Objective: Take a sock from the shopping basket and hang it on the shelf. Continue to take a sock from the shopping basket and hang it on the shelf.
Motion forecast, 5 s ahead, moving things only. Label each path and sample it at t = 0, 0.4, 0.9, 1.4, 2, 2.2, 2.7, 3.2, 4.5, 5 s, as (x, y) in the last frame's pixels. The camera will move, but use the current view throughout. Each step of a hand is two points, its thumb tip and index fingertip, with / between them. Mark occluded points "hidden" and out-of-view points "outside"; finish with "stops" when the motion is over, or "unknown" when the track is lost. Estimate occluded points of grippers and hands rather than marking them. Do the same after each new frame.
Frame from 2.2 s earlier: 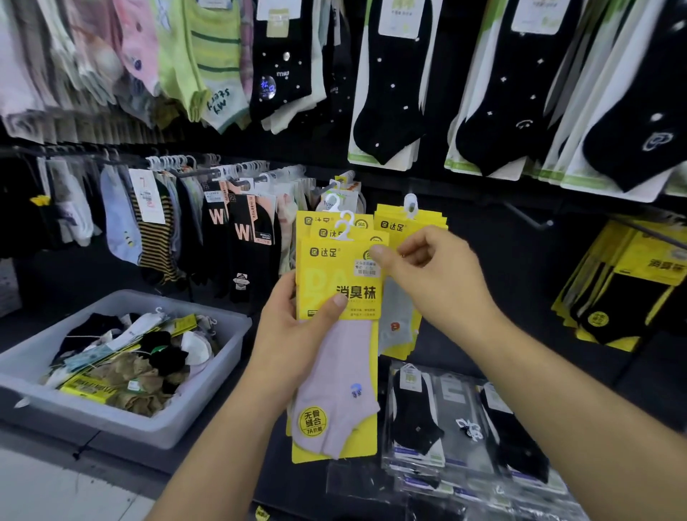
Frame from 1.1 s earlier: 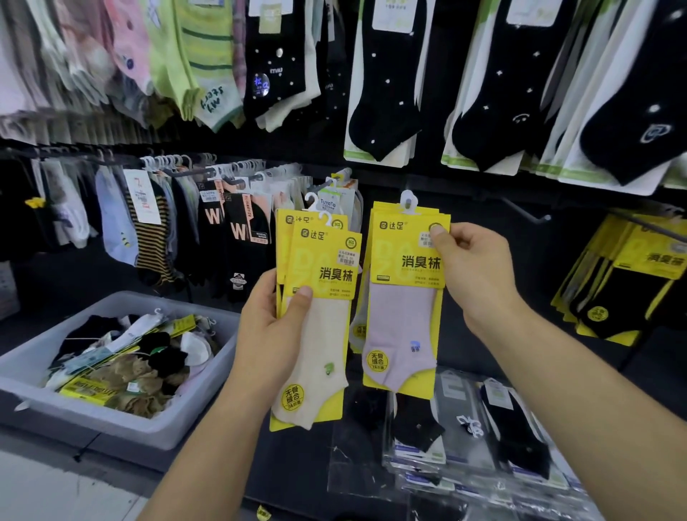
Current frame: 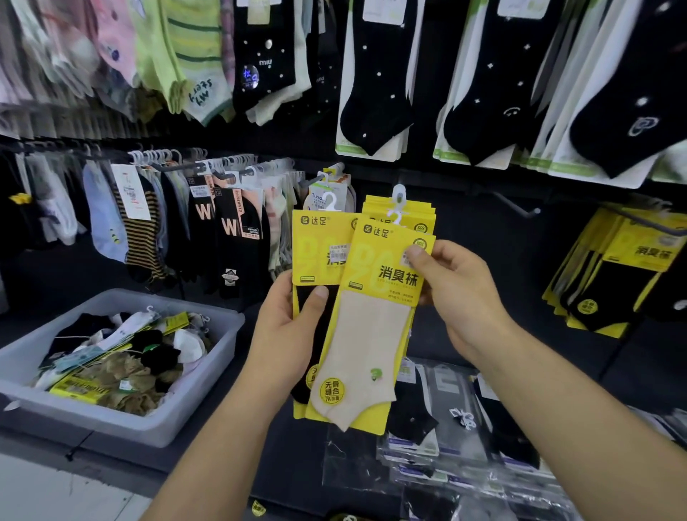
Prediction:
cream socks with green motif on yellow card: (370, 324) (393, 307) (391, 299) (393, 290) hidden hidden hidden hidden hidden hidden
black socks on yellow card: (318, 295) (322, 310) (315, 309) (332, 318) (377, 313) (385, 295) (386, 286) (389, 274) (388, 327) (388, 327)
left hand: (322, 285)/(326, 267) (313, 286)/(321, 268) (301, 287)/(309, 273) (324, 297)/(333, 281) (371, 286)/(378, 271) (365, 271)/(362, 273) (377, 246)/(338, 239) (386, 211)/(391, 208) (337, 465)/(330, 456) outside
right hand: (411, 249)/(404, 255) (432, 234)/(423, 238) (418, 225)/(413, 235) (421, 231)/(437, 239) (408, 203)/(408, 217) (412, 185)/(408, 203) (410, 232)/(442, 212) (400, 232)/(421, 205) (400, 490)/(399, 488) outside

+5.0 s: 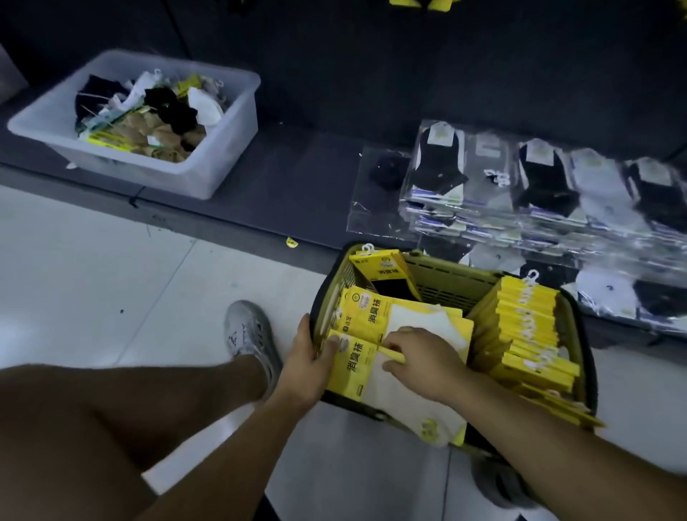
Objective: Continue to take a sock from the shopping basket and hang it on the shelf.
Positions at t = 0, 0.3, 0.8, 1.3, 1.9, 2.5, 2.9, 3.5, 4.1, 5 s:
pale blue-grey socks on yellow card: hidden hidden (387, 386) (387, 386) (387, 386) (387, 386) (387, 386) (388, 392) (396, 317) (322, 335)
black socks with yellow motif on yellow card: (386, 276) (386, 276) (386, 276) (383, 275) (395, 265) (378, 326) (328, 327) (311, 339) (324, 337) hidden
cream socks with green motif on yellow card: (395, 389) (391, 390) (408, 349) (328, 322) (326, 323) hidden hidden hidden hidden hidden
left hand: (336, 333)/(310, 312) (335, 340)/(315, 314) (337, 313)/(316, 298) (319, 303)/(318, 293) (317, 301)/(314, 288) (331, 281)/(359, 287) (324, 304)/(316, 293) (308, 312)/(302, 303) (316, 306)/(309, 303) (328, 316)/(321, 304)
right hand: (378, 361)/(381, 342) (381, 362)/(380, 339) (408, 318)/(409, 313) (393, 261)/(401, 248) (405, 240)/(416, 234) (393, 245)/(390, 245) (390, 323)/(392, 319) (383, 357)/(386, 348) (421, 276)/(418, 280) (404, 315)/(407, 301)

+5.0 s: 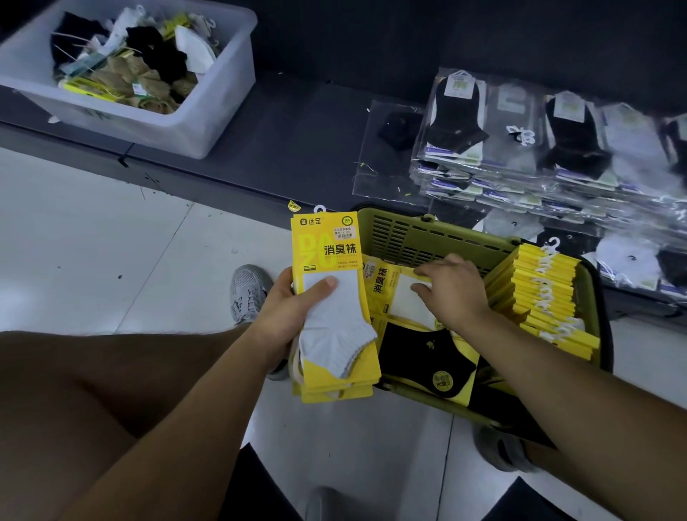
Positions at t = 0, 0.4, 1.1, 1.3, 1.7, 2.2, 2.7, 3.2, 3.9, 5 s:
plain white socks on yellow card: (410, 299) (422, 288) (374, 284) (394, 246) outside outside outside outside outside hidden
lilac socks on yellow card: hidden hidden hidden hidden (363, 48) outside outside outside outside outside
pale blue-grey socks on yellow card: (334, 302) (333, 303) hidden hidden hidden hidden hidden hidden hidden outside
left hand: (334, 283)/(326, 270) (333, 281)/(325, 269) (353, 246)/(338, 236) (366, 204)/(347, 196) outside outside outside outside outside outside
right hand: (413, 283)/(417, 268) (412, 267)/(421, 270) (385, 235)/(401, 241) (401, 182)/(429, 211) outside outside outside outside outside outside

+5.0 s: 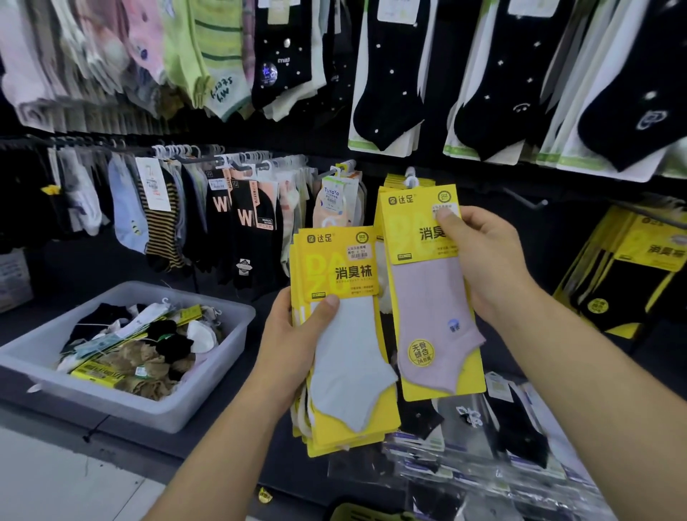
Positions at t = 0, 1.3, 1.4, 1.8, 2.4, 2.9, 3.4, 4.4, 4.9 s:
lilac socks on yellow card: (432, 292) (408, 247) (408, 247) hidden hidden hidden hidden hidden hidden
pale blue-grey socks on yellow card: (347, 337) (358, 337) (366, 337) (422, 288) (430, 290) (401, 257) (407, 236) hidden hidden
white socks with butterfly on yellow card: hidden hidden hidden (345, 337) (344, 339) (347, 335) (372, 341) (394, 284) (391, 259)
black socks with yellow motif on yellow card: hidden hidden hidden hidden hidden hidden hidden (333, 356) (323, 341)
left hand: (335, 294)/(323, 283) (348, 296)/(332, 286) (349, 296)/(332, 286) (339, 296)/(325, 287) (339, 296)/(326, 287) (344, 294)/(331, 286) (348, 295)/(336, 287) (340, 306)/(325, 285) (325, 298)/(310, 281)
right hand: (439, 209)/(431, 215) (359, 279)/(376, 289) (369, 280)/(381, 288) (438, 229)/(438, 238) (435, 231)/(440, 242) (421, 232)/(432, 249) (385, 276)/(397, 287) (421, 176)/(414, 193) (421, 195)/(420, 191)

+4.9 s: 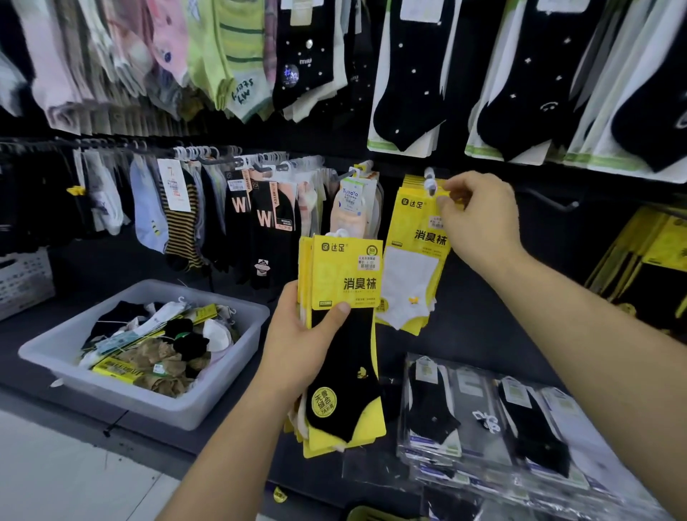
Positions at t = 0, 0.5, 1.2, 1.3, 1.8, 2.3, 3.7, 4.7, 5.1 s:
white socks with butterfly on yellow card: (411, 261) (425, 252) hidden hidden hidden hidden hidden hidden hidden
black socks with yellow motif on yellow card: (345, 344) (367, 344) (432, 293) (439, 294) (433, 289) (421, 247) hidden hidden hidden
cream socks with green motif on yellow card: hidden hidden (359, 350) (359, 350) (356, 351) (356, 350) (428, 281) (430, 235) (430, 235)
plain black socks on yellow card: hidden hidden hidden hidden hidden hidden (368, 349) (401, 345) (444, 294)
cream socks with green motif on yellow card: hidden hidden hidden hidden hidden hidden hidden (343, 366) (354, 343)
left hand: (346, 300)/(331, 283) (368, 302)/(350, 283) (346, 294)/(342, 286) (346, 294)/(344, 285) (347, 293)/(340, 283) (345, 291)/(341, 284) (347, 293)/(343, 278) (360, 292)/(361, 282) (338, 289)/(344, 283)
right hand: (443, 196)/(442, 192) (382, 275)/(396, 290) (465, 230)/(466, 234) (468, 230)/(469, 234) (454, 232)/(458, 238) (407, 246)/(415, 269) (449, 226)/(449, 231) (417, 270)/(426, 281) (472, 227)/(481, 237)

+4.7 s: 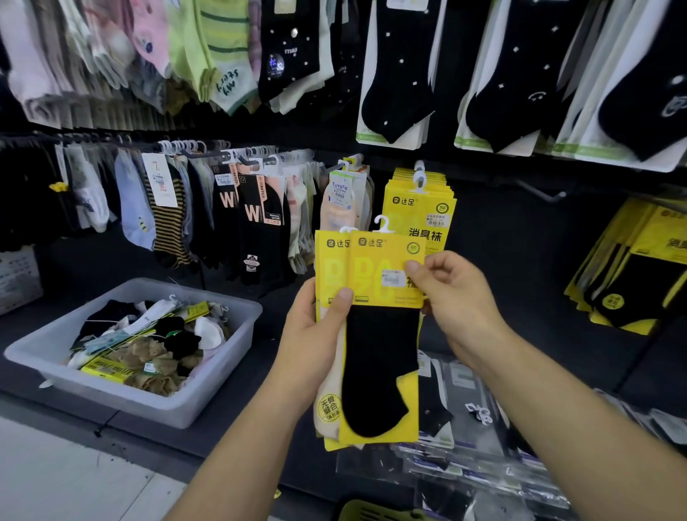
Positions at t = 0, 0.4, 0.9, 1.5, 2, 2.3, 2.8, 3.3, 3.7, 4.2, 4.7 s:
plain black socks on yellow card: (382, 336) (429, 285) (406, 260) (416, 232) (416, 232) (416, 232) hidden hidden hidden hidden hidden
cream socks with green motif on yellow card: (332, 360) (343, 337) (342, 336) (360, 348) (383, 353) (383, 352) (401, 283) (406, 266) (418, 217) (418, 217) hidden
black socks with yellow motif on yellow card: hidden hidden hidden hidden (336, 337) (339, 313) (331, 336) (328, 335) (349, 340) (357, 342) (404, 283)
grey socks with red motif on yellow card: hidden hidden hidden hidden hidden hidden (298, 287) (297, 292) (318, 306) (322, 307) (334, 328)
left hand: (349, 286)/(350, 276) (327, 283)/(332, 277) (328, 282)/(331, 274) (351, 289)/(343, 275) (356, 301)/(345, 282) (360, 303)/(350, 283) (331, 297)/(325, 275) (331, 298)/(325, 279) (356, 310)/(342, 290) (363, 313)/(347, 293) (346, 300)/(343, 286)
right hand: (407, 263)/(416, 274) (461, 219)/(470, 229) (436, 231)/(448, 248) (403, 260)/(401, 281) (401, 286)/(408, 276) (413, 247)/(410, 251) (437, 177)/(431, 190) (442, 187)/(437, 187) (378, 243)/(378, 248) (393, 246)/(393, 254) (433, 175)/(429, 183)

